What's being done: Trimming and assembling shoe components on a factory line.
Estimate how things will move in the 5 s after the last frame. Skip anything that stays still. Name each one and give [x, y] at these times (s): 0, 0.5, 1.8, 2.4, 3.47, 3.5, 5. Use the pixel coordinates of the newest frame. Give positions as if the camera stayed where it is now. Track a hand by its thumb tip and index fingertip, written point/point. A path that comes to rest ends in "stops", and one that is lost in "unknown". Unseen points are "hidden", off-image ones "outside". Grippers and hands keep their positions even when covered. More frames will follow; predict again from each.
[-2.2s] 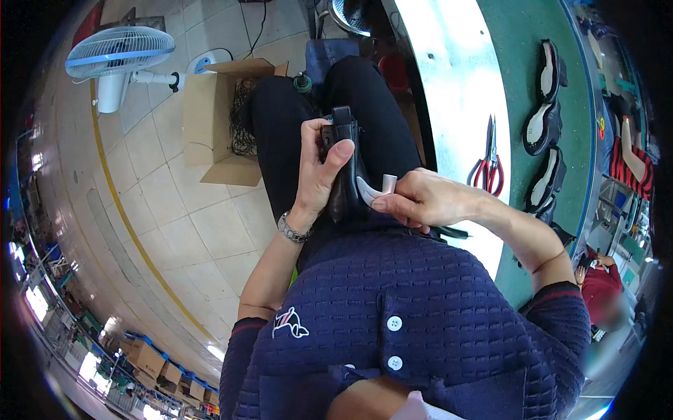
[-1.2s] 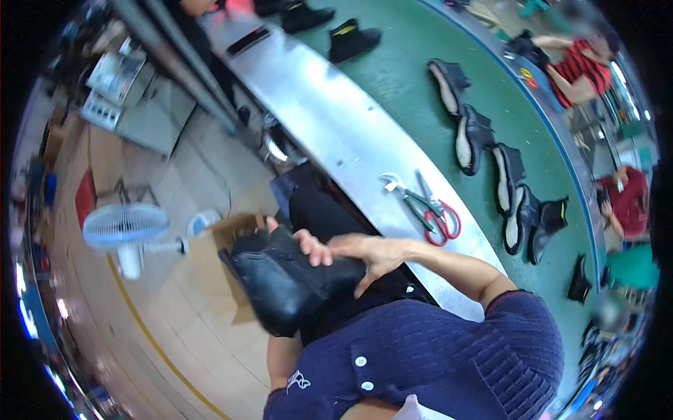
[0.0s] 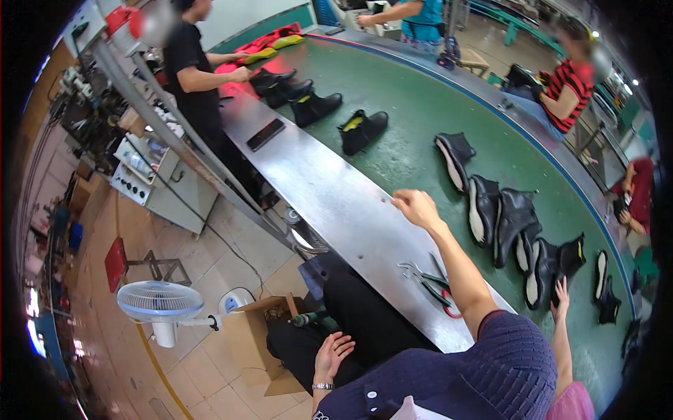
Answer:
black ankle boot with white bottom: [364, 131] [371, 135] [317, 340] [314, 352] [312, 349] stops
green-handled lasting pliers: [426, 281] [426, 281] [426, 281] [426, 289] [358, 320] [360, 319] [369, 313]
left hand: [330, 336]/[341, 334] [326, 343]/[336, 339] [330, 370]/[314, 349] [299, 344]/[295, 333] [271, 329]/[263, 315] [271, 326]/[263, 309] [271, 319]/[272, 308]
right hand: [394, 201]/[398, 194] [366, 145]/[371, 141] [423, 287]/[426, 264] [425, 295]/[430, 278] [356, 332]/[351, 306] [358, 330]/[354, 304] [367, 317]/[361, 300]

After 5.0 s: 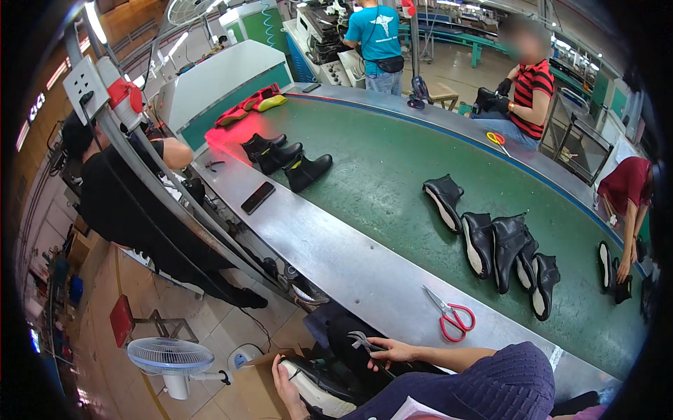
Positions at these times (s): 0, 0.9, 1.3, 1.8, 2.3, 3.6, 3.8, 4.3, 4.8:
black ankle boot with white bottom: [321, 386] [309, 384] [325, 384] [328, 384] [332, 383] [332, 377] [333, 376] [332, 379] [341, 371]
green-handled lasting pliers: [373, 351] [313, 365] [305, 365] [311, 364] [281, 354] [382, 308] stops
red-handled scissors: [449, 314] [449, 314] [449, 314] [449, 314] [449, 314] [449, 314] [445, 307] [378, 364] [327, 389]
left hand: [280, 366]/[280, 357] outside [294, 363]/[290, 352] [296, 366]/[290, 354] [294, 362]/[290, 354] [318, 386]/[308, 379] [313, 389]/[308, 384] [314, 388]/[306, 378] [322, 384]/[310, 375]
right hand: [371, 354]/[364, 341] [331, 371]/[318, 353] [316, 368]/[309, 354] [333, 370]/[314, 353] [315, 360]/[281, 344] [397, 312]/[392, 289] [450, 308]/[453, 292] [400, 365]/[397, 357] [339, 388]/[361, 395]

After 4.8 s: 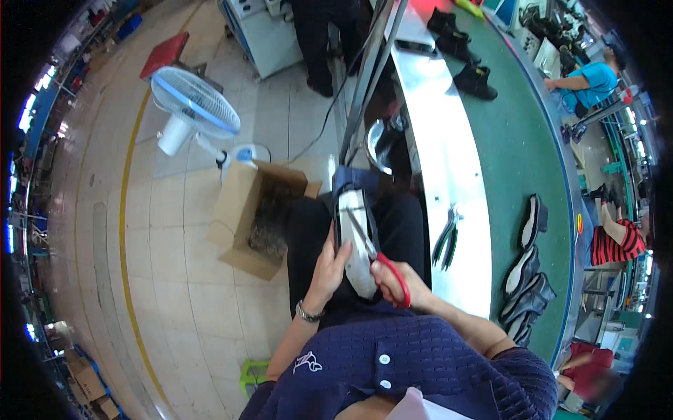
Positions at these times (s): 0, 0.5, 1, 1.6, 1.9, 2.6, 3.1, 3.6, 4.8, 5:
black ankle boot with white bottom: [357, 241] [356, 240] [348, 241] [384, 195] [383, 188] [383, 191] [383, 186] stops
green-handled lasting pliers: [448, 235] [448, 235] [448, 235] [455, 233] [465, 228] [426, 194] [437, 157] [427, 171] [416, 208] [411, 200]
red-handled scissors: [379, 257] [468, 251] [470, 261] stops
left hand: [347, 242]/[336, 222] [362, 211]/[358, 206] [242, 222]/[230, 210] [407, 195]/[406, 173] [396, 165]/[387, 165] [387, 208]/[389, 172] [390, 198]/[392, 174] [388, 196]/[391, 171] [376, 180]/[378, 172] [377, 181]/[377, 164]
right hand: [374, 263]/[378, 284] [460, 265]/[474, 258] [454, 239]/[470, 230] [458, 227]/[455, 222] [460, 227]/[459, 214] [421, 212]/[419, 186] [433, 180]/[435, 148] [426, 176]/[424, 147] [411, 211]/[400, 197] [404, 209]/[397, 194]

